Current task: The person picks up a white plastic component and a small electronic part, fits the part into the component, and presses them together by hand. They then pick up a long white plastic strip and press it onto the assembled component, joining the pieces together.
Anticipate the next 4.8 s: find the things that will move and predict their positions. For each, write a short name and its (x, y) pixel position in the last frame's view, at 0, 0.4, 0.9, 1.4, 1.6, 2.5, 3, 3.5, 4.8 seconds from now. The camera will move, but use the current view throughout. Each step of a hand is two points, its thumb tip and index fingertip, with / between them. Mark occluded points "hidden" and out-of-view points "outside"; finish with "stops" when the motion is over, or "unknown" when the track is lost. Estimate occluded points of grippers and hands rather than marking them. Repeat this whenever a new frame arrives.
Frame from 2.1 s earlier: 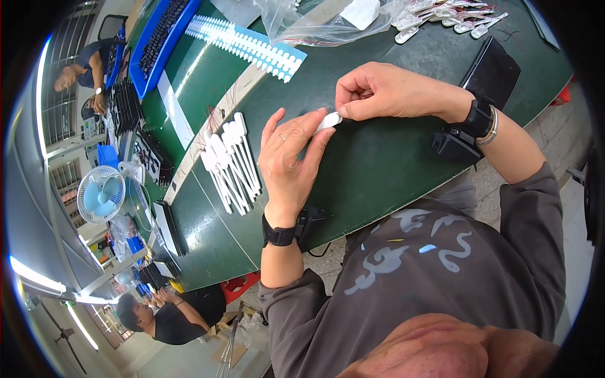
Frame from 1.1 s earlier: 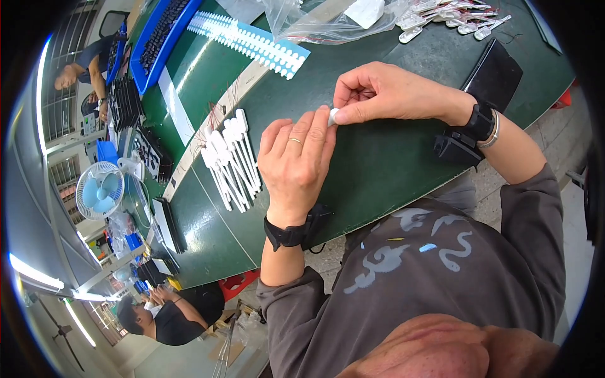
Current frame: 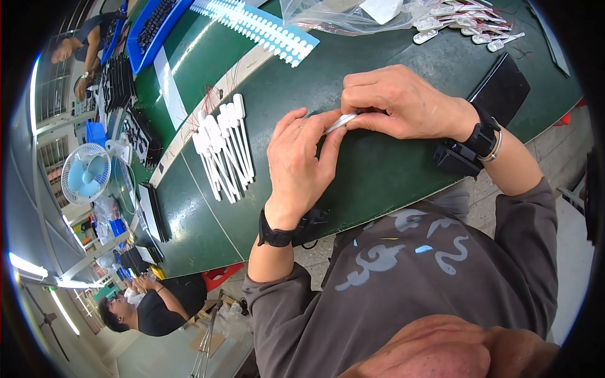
white plastic stick housing with red wires: (338, 123) (335, 116) (331, 119) (302, 107) (315, 121) (335, 105) (335, 103) (332, 96) (335, 89)
left hand: (338, 127)/(337, 117) (335, 123)/(330, 113) (335, 121)/(329, 114) (307, 116)/(302, 109) (302, 115)/(316, 101) (335, 117)/(335, 103) (336, 117)/(335, 107) (324, 116)/(318, 105) (316, 126)/(322, 101)
right hand: (355, 124)/(361, 111) (354, 119)/(355, 106) (351, 117)/(350, 104) (350, 79)/(335, 48) (355, 81)/(335, 62) (345, 84)/(329, 84) (345, 91)/(332, 89) (349, 78)/(340, 79) unknown

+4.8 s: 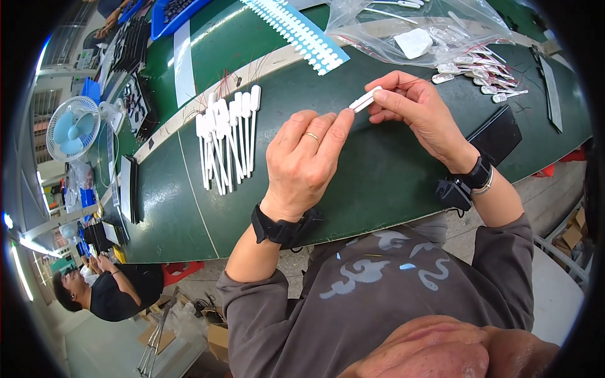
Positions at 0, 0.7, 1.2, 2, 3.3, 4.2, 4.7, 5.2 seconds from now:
white plastic stick housing with red wires: (359, 104) (359, 100) (354, 111) (359, 117) (365, 128) (359, 115) stops
left hand: (332, 134)/(347, 111) (332, 130)/(342, 111) (345, 126)/(340, 117) (343, 132)/(343, 122) (359, 141)/(355, 126) (345, 127)/(349, 111) (347, 130)/(351, 113) (343, 130)/(347, 117)

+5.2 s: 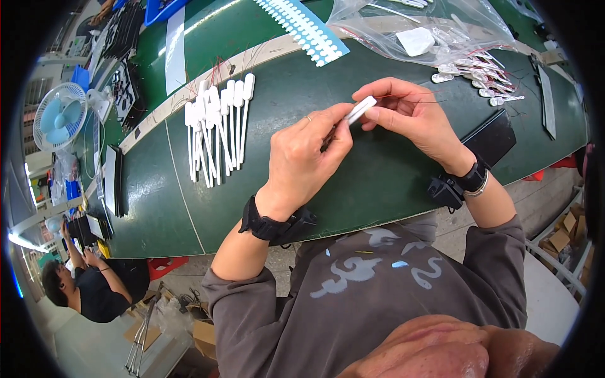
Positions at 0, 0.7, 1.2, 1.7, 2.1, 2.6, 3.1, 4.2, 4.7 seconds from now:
white plastic stick housing with red wires: (357, 112) (361, 122) (384, 105) (369, 122) (380, 108) (363, 108) (362, 108) (328, 89) (333, 96)
left hand: (340, 123)/(345, 110) (357, 135)/(355, 102) (377, 142)/(369, 108) (353, 124)/(350, 118) (362, 134)/(355, 114) (349, 118)/(342, 91) (343, 119)/(346, 106) (283, 80)/(293, 75) (299, 86)/(309, 83)
right hand: (371, 114)/(357, 100) (372, 134)/(366, 111) (382, 112)/(381, 94) (368, 130)/(365, 113) (380, 117)/(377, 99) (390, 106)/(376, 83) (371, 114)/(361, 97) (454, 61)/(425, 28) (370, 108)/(354, 108)

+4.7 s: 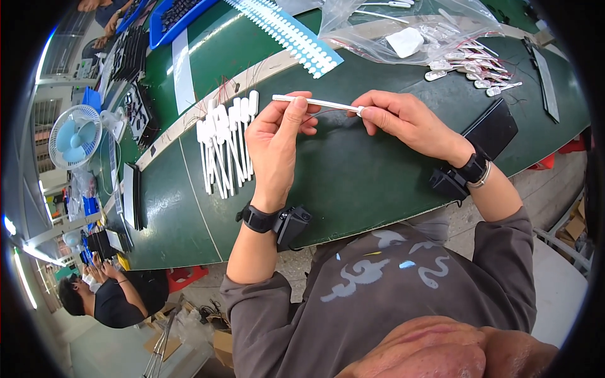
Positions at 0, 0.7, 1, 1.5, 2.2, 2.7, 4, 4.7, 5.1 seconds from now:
white plastic stick housing with red wires: (331, 105) (337, 90) (340, 98) (340, 105) (341, 109) (343, 111) (343, 116) (342, 121) (336, 126)
left hand: (298, 99)/(308, 95) (279, 94)/(296, 93) (308, 102)/(306, 97) (335, 116)/(329, 108) (327, 113)/(332, 114) (318, 111)/(328, 112) (312, 109)/(321, 111) (316, 106)/(325, 109) (317, 103)/(326, 107)
right hand: (366, 113)/(353, 114) (374, 93)/(363, 100) (371, 96)/(363, 105) (369, 100)/(361, 112) (369, 105)/(366, 105) (369, 104)/(366, 106) (369, 108)/(366, 126) (370, 118)/(367, 131) (365, 137)/(359, 144)

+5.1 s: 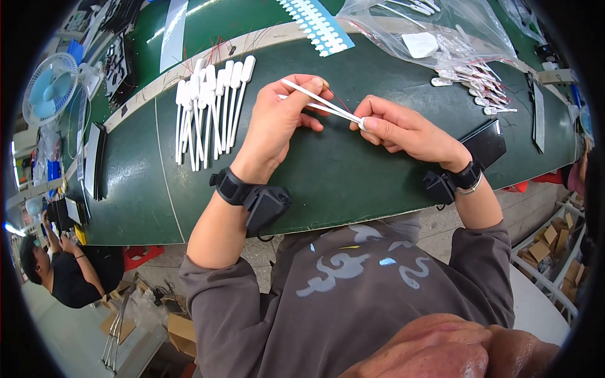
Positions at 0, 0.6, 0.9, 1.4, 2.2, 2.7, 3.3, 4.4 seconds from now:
white plastic stick housing with red wires: (334, 109) (333, 99) (333, 96) (336, 95) (329, 91) (330, 90) (332, 94) (336, 78)
left hand: (319, 82)/(325, 89) (305, 78)/(316, 83) (298, 74)/(313, 80) (294, 66)/(307, 76) (292, 70)/(298, 72) (288, 66)/(295, 63) (295, 74)/(304, 75) (287, 71)/(286, 67)
right hand: (365, 126)/(354, 133) (365, 117)/(350, 111) (369, 111)/(356, 100) (366, 112)/(356, 98) (366, 111)/(361, 101) (366, 109)/(363, 99) (364, 108)/(364, 95) (369, 98)/(368, 86)

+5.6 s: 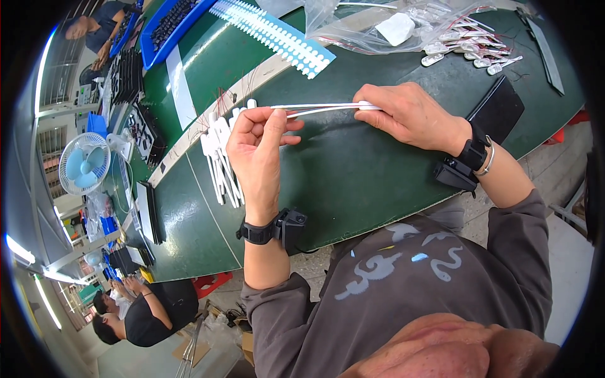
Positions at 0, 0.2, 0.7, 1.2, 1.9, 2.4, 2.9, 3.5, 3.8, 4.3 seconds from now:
left hand: (276, 111)/(277, 107) (272, 111)/(274, 103) (343, 116)/(343, 106) (348, 121)/(348, 112) (350, 125)/(345, 117) (349, 125)/(346, 117) (348, 125)/(349, 116) (349, 125)/(353, 116) (346, 123)/(351, 114) (351, 126)/(352, 115)
right hand: (364, 115)/(363, 107) (370, 109)/(364, 107) (359, 118)/(347, 118) (360, 124)/(349, 119) (362, 130)/(351, 121) (363, 130)/(350, 121) (361, 122)/(354, 132) stops

